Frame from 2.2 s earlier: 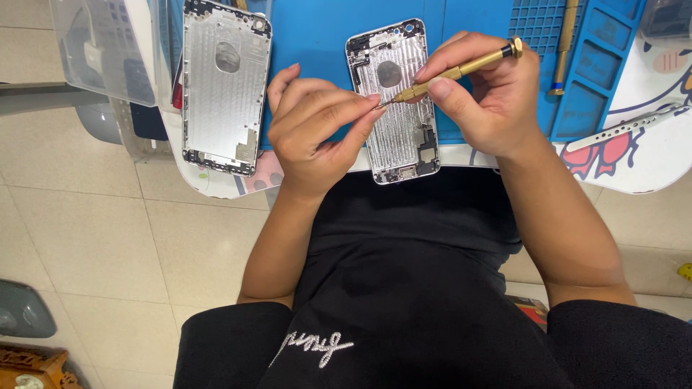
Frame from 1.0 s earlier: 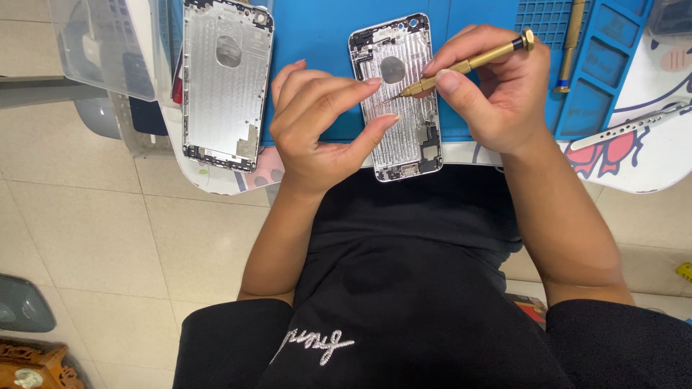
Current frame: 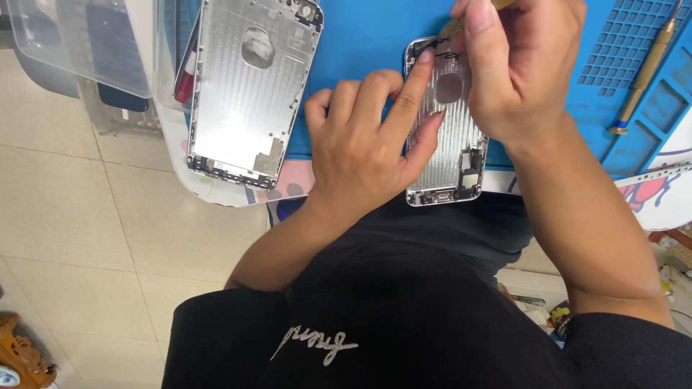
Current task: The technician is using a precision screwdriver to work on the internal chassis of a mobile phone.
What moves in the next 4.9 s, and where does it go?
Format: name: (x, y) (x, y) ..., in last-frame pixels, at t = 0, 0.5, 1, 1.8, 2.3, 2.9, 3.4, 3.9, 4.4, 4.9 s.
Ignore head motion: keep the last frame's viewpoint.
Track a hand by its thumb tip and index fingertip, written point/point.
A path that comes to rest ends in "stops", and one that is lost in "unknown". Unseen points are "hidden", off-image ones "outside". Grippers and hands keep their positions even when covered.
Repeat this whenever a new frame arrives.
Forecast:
gold precision screwdriver with black band: (470, 15) (488, 12) (494, 23) (454, 38) (444, 26) (438, 36) (441, 51) (436, 45) (490, 27) (610, 76)
left hand: (429, 113)/(427, 54) (426, 110)/(424, 53) (426, 110)/(423, 54) (429, 117)/(418, 68) (427, 118)/(418, 71) (422, 115)/(412, 61) (420, 116)/(410, 68) (420, 115)/(409, 64) (420, 113)/(413, 59) (425, 109)/(412, 50)
right hand: (489, 11)/(469, 18) (479, 16)/(467, 20) (457, 27)/(449, 38) (470, 60)/(485, 53) (622, 51)/(640, 48) (441, 62)/(472, 51) (421, 52)/(475, 53) (441, 51)/(491, 46) (548, 60)/(570, 53) (596, 81)/(608, 58)

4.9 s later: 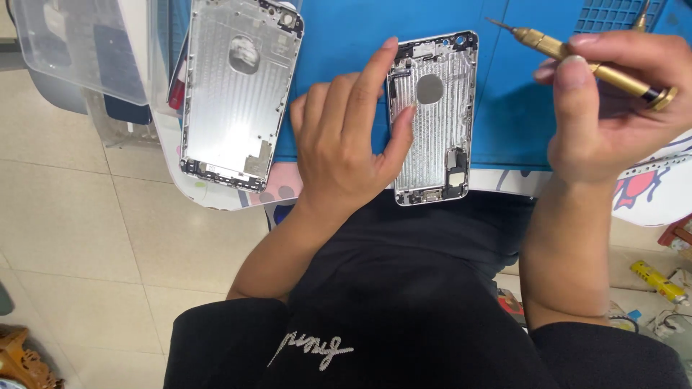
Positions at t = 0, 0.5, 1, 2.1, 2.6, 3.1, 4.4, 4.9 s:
gold precision screwdriver with black band: (584, 65) (483, 90) (526, 94) (562, 56) (576, 42) (600, 37) (592, 61) (547, 93)
left hand: (406, 104)/(388, 47) (408, 104)/(387, 49) (422, 110)/(404, 79) (416, 81)/(401, 82) unknown
right hand: (571, 71)/(580, 48) (476, 82)/(480, 76) (530, 88)/(517, 90) (572, 57)/(571, 47) (579, 40)/(581, 26) (590, 28)/(595, 17) (635, 50)/(591, 47) (572, 89)/(533, 82)

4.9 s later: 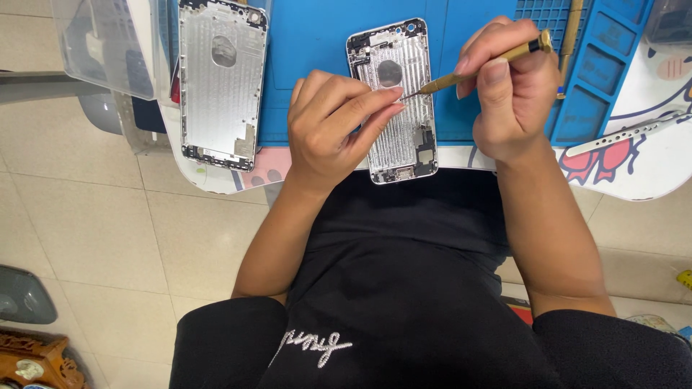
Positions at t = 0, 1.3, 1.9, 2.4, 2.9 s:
tiny screw: (400, 99) (407, 87) (397, 89) (399, 105) (396, 106)
left hand: (403, 107)/(395, 93) (329, 79)/(324, 75) (355, 85)/(344, 63) (399, 112)/(387, 98) (396, 110)/(386, 108)

